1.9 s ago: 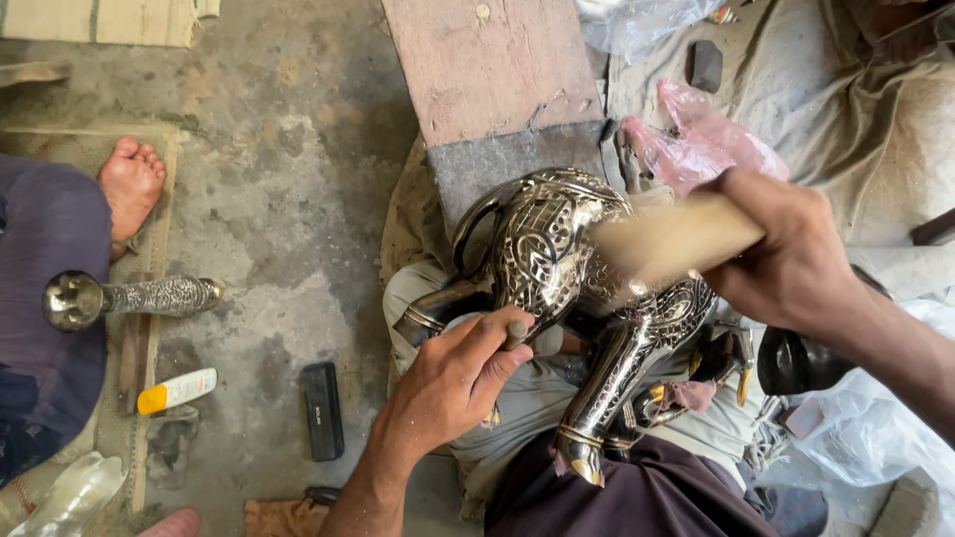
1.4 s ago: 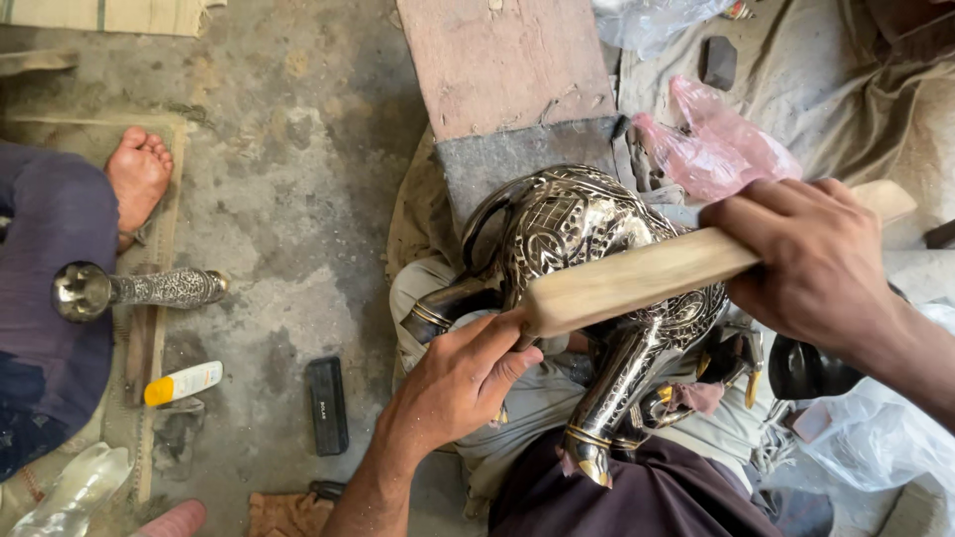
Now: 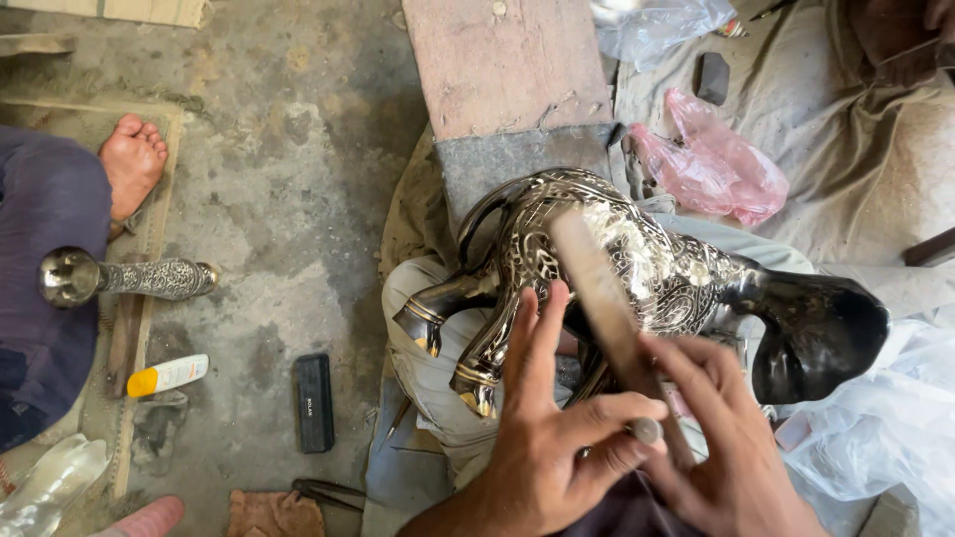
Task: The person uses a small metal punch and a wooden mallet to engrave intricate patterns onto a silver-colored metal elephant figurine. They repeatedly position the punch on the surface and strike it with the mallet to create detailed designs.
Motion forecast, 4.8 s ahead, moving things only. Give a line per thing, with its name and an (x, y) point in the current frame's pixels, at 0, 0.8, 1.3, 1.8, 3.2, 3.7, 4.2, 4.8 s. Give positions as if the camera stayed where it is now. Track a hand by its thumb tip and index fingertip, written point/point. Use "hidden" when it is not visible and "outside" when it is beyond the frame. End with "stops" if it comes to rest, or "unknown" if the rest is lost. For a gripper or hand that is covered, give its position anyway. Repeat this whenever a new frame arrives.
wooden mallet: (619, 328) (701, 383) (694, 384) (694, 382) (667, 251) (535, 248) (684, 244) (558, 217)
small metal punch: (645, 434) (706, 493) (681, 478) (702, 485) (467, 348) (464, 341) (471, 346) (472, 333)
left hand: (652, 448)/(647, 399) (579, 403)/(584, 395) (594, 405)/(583, 390) (600, 397)/(597, 379) (498, 347)/(477, 313) (496, 345)/(472, 328) (501, 341)/(480, 336) (500, 340)/(483, 322)
right hand: (640, 435)/(643, 344) (662, 456)/(690, 446) (626, 448)/(656, 438) (642, 449)/(674, 442) (692, 359)/(709, 267) (686, 290)/(633, 224) (678, 259)/(631, 221) (673, 270)/(634, 214)

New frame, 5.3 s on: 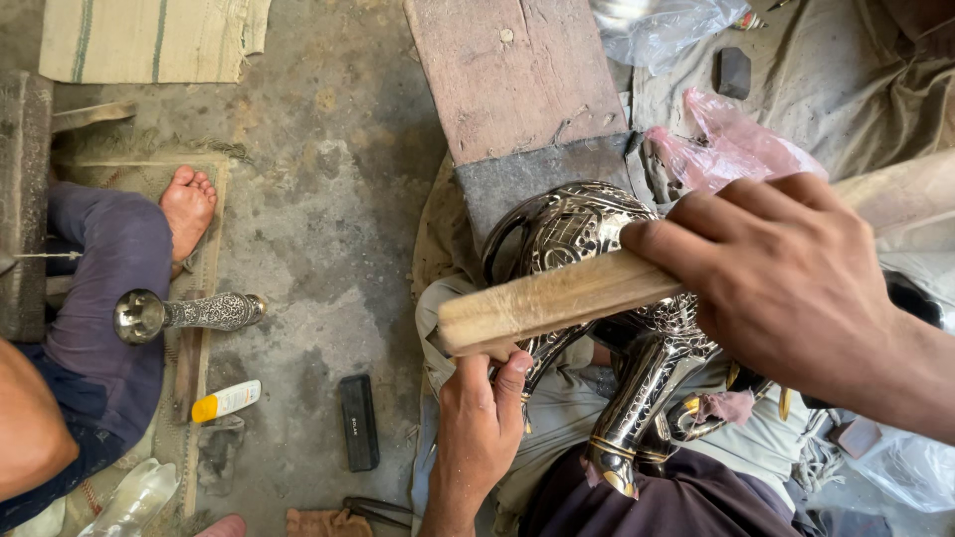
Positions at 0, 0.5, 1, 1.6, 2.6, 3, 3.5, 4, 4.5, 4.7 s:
wooden mallet: (679, 261) (584, 249) (637, 165) (702, 254) (730, 251) (702, 249) (604, 217) (686, 102) (632, 161) (690, 97)
small metal punch: (500, 355) (500, 356) (499, 355) (506, 359) (528, 289) (557, 297) (554, 291) (554, 290) stops
left hand: (522, 356)/(514, 354) (523, 361)/(509, 347) (523, 361)/(510, 347) (528, 362)/(512, 341) (555, 306)/(530, 265) (581, 312)/(571, 286) (582, 307)/(569, 284) (580, 308)/(570, 281) stops
right hand: (698, 271)/(641, 241) (695, 276)/(654, 242) (680, 282)/(660, 236) (702, 260)/(657, 232) (804, 347)/(804, 242) (804, 310)/(790, 244) (757, 251)/(744, 205) (750, 248)/(736, 221) (723, 242)/(717, 177) (743, 244)/(727, 202)

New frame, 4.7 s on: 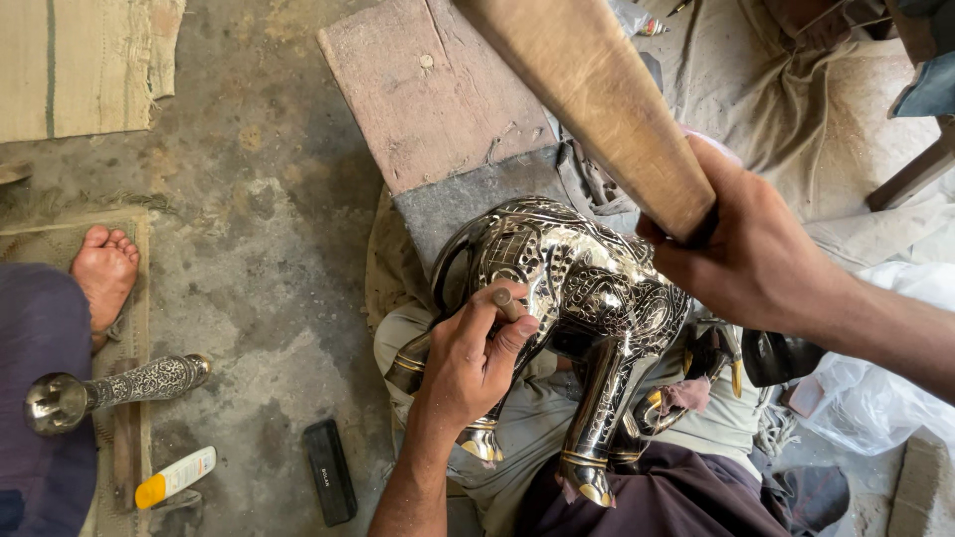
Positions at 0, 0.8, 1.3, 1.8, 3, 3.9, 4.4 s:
wooden mallet: (604, 104) (640, 245) (671, 211) (643, 232) (545, 202) (580, 202) (609, 258)
small metal punch: (510, 306) (519, 313) (506, 323) (504, 318) (515, 316) (525, 311) (517, 325)
left hand: (532, 322)/(522, 291) (541, 322)/(529, 310) (537, 327)/(518, 310) (537, 323)/(524, 310) (534, 327)/(520, 308) (538, 331)/(528, 294) (535, 333)/(526, 292)
right hand: (672, 238)/(652, 200) (703, 241)/(680, 211) (722, 206)/(708, 179) (688, 222)/(651, 191) (678, 224)/(652, 202) (674, 247)/(641, 221) (674, 241)/(651, 221)

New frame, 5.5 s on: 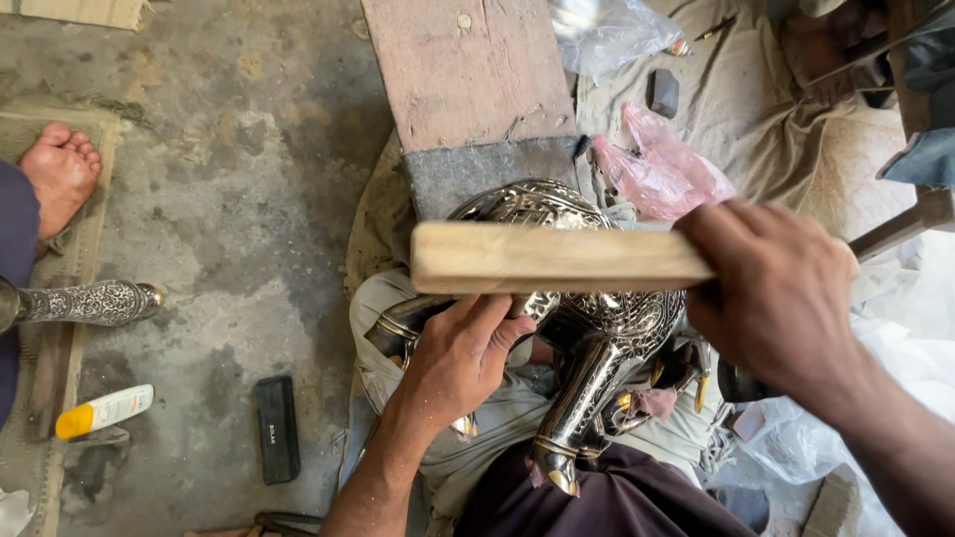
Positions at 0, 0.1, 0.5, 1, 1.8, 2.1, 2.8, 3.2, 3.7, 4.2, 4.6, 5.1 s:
wooden mallet: (619, 258) (694, 136) (627, 260) (627, 255) (620, 258) (628, 261) (615, 267) (648, 194) (623, 189) (595, 282) (581, 278) (629, 181)
left hand: (532, 315)/(527, 278) (532, 320)/(535, 275) (532, 312)/(528, 276) (526, 306)/(524, 274) (532, 307)/(533, 265) (538, 309)/(535, 290) (538, 307)/(532, 289) (539, 328)/(531, 295) (538, 322)/(531, 290) (540, 327)/(530, 301) (540, 327)/(534, 296) (538, 324)/(543, 281)
right hand: (691, 275)/(685, 247) (684, 275)/(691, 241) (703, 273)/(698, 245) (711, 272)/(703, 237) (717, 282)/(719, 240) (719, 283)/(722, 238) (721, 313)/(718, 280) (671, 329)/(709, 272) (686, 319)/(708, 272) (692, 320)/(699, 272) (691, 322)/(708, 281) (673, 303)/(699, 252)

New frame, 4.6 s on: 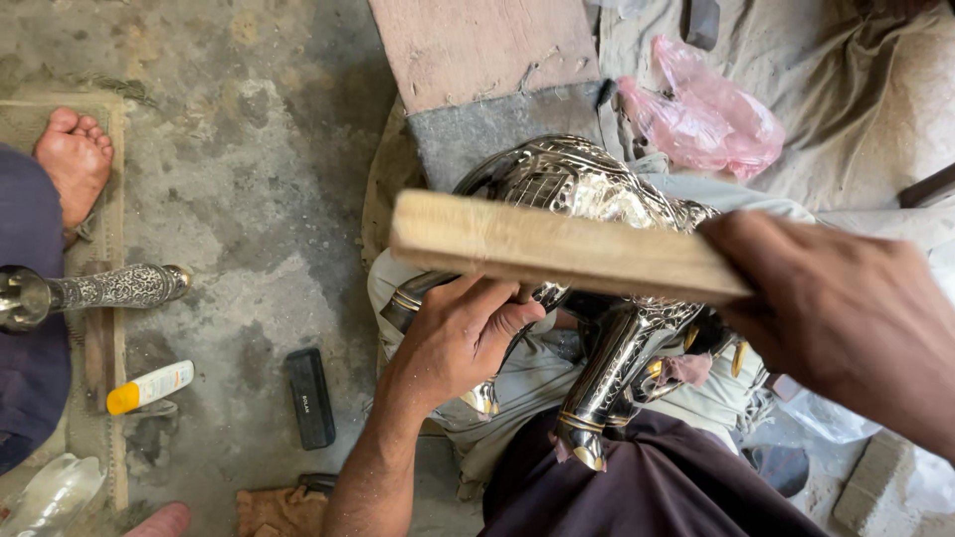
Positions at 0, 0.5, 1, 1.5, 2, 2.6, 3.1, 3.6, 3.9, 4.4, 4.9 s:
wooden mallet: (589, 251) (637, 143) (603, 198) (624, 249) (665, 202) (909, 319) (917, 262) (922, 379) (796, 158) (488, 141) (576, 170)
small metal punch: (525, 292) (531, 275) (524, 276) (527, 285) (526, 277) (353, 349) (351, 351) (423, 288) (451, 266) stops
left hand: (542, 309)/(535, 276) (538, 307)/(542, 261) (533, 305)/(534, 252) (540, 311)/(537, 279) (526, 307)/(535, 266) (372, 346)/(359, 330) (372, 351)/(355, 330) (452, 295)/(422, 254) (484, 271)/(460, 244) (485, 278)/(471, 260) (485, 276)/(479, 262)
right hand: (710, 294)/(729, 249) (689, 276)/(718, 218) (718, 292)/(740, 236) (733, 297)/(759, 241) (741, 319)/(756, 257) (840, 313)/(866, 302) (813, 294)/(844, 272) (863, 313)/(896, 299) (801, 263)/(845, 195) (664, 182)/(590, 102) (667, 173)/(626, 111)

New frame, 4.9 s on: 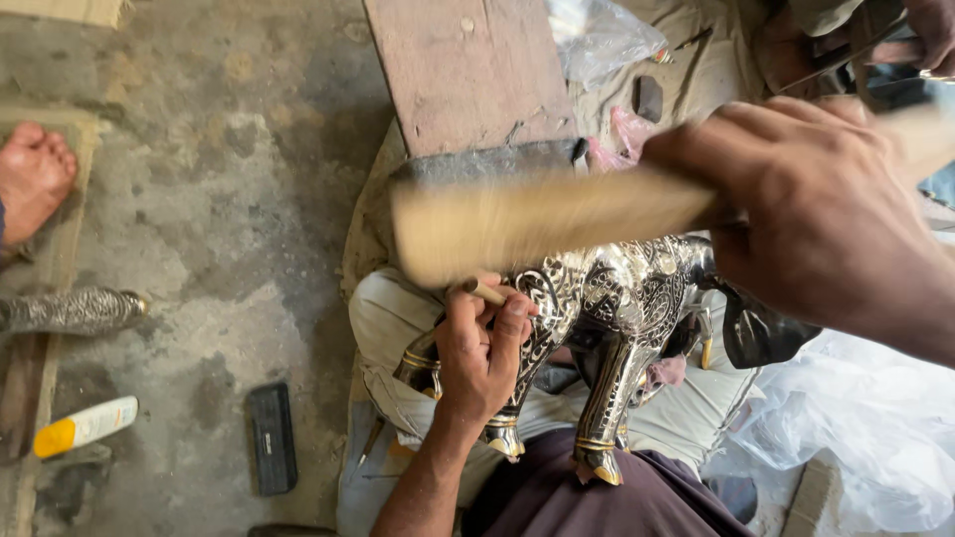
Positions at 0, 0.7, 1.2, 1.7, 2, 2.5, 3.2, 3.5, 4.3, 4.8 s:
wooden mallet: (627, 206) (559, 271) (607, 357) (662, 386) (664, 381) (675, 379) stops
small metal punch: (492, 295) (501, 321) (584, 383) (654, 435) (649, 434) (642, 434) (669, 480) (637, 390) (543, 132) (536, 129)
left hand: (521, 305)/(510, 293) (534, 318)/(532, 308) (678, 494)/(674, 462) (651, 459)/(660, 426) (657, 458)/(667, 418) (643, 460)/(637, 433) (645, 457)/(640, 439) (669, 467)/(651, 461) (565, 166)/(571, 168) (542, 122)/(550, 146)
right hand: (694, 210)/(663, 160) (692, 286)/(662, 230) (728, 419)/(678, 392) (693, 437)/(682, 422) (695, 436)/(684, 420) (721, 426)/(690, 404) (714, 444)/(684, 378) (696, 438)/(696, 390) (568, 166)/(594, 144) (581, 154)/(568, 164)

